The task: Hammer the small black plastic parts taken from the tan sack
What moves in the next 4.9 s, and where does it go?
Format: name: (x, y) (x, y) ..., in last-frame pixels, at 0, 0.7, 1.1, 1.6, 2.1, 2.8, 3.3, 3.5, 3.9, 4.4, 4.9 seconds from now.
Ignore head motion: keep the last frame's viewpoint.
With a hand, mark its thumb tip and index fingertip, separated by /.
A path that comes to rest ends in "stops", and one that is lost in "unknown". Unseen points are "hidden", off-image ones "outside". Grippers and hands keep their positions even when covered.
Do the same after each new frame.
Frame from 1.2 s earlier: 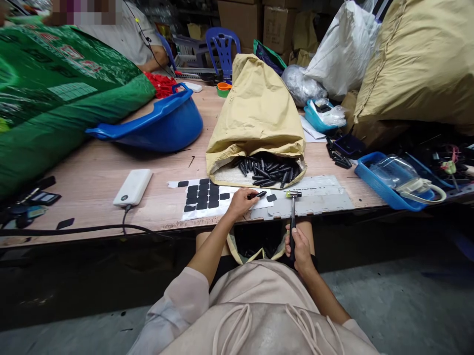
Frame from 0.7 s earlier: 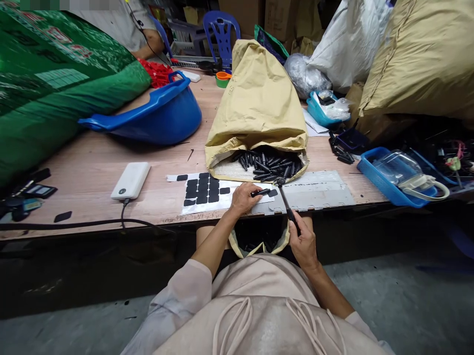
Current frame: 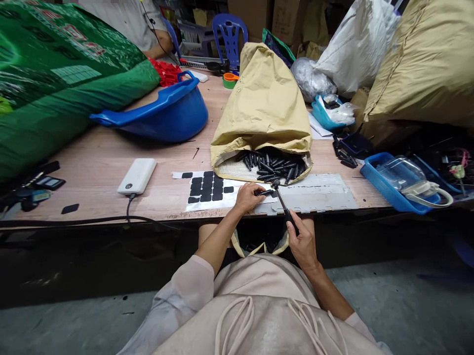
small hammer with black handle: (287, 211) (281, 211) (292, 209) (302, 210) (302, 211) (302, 210) (301, 210) (300, 210) (285, 213) (285, 214) (303, 210)
right hand: (289, 223)/(288, 209) (285, 225)/(283, 211) (294, 222)/(294, 210) (302, 224)/(303, 212) (302, 223)/(300, 217) (302, 224)/(300, 216) (301, 224)/(299, 216) (300, 225)/(298, 215) (288, 230)/(285, 217) (289, 230)/(286, 218) (304, 223)/(300, 216)

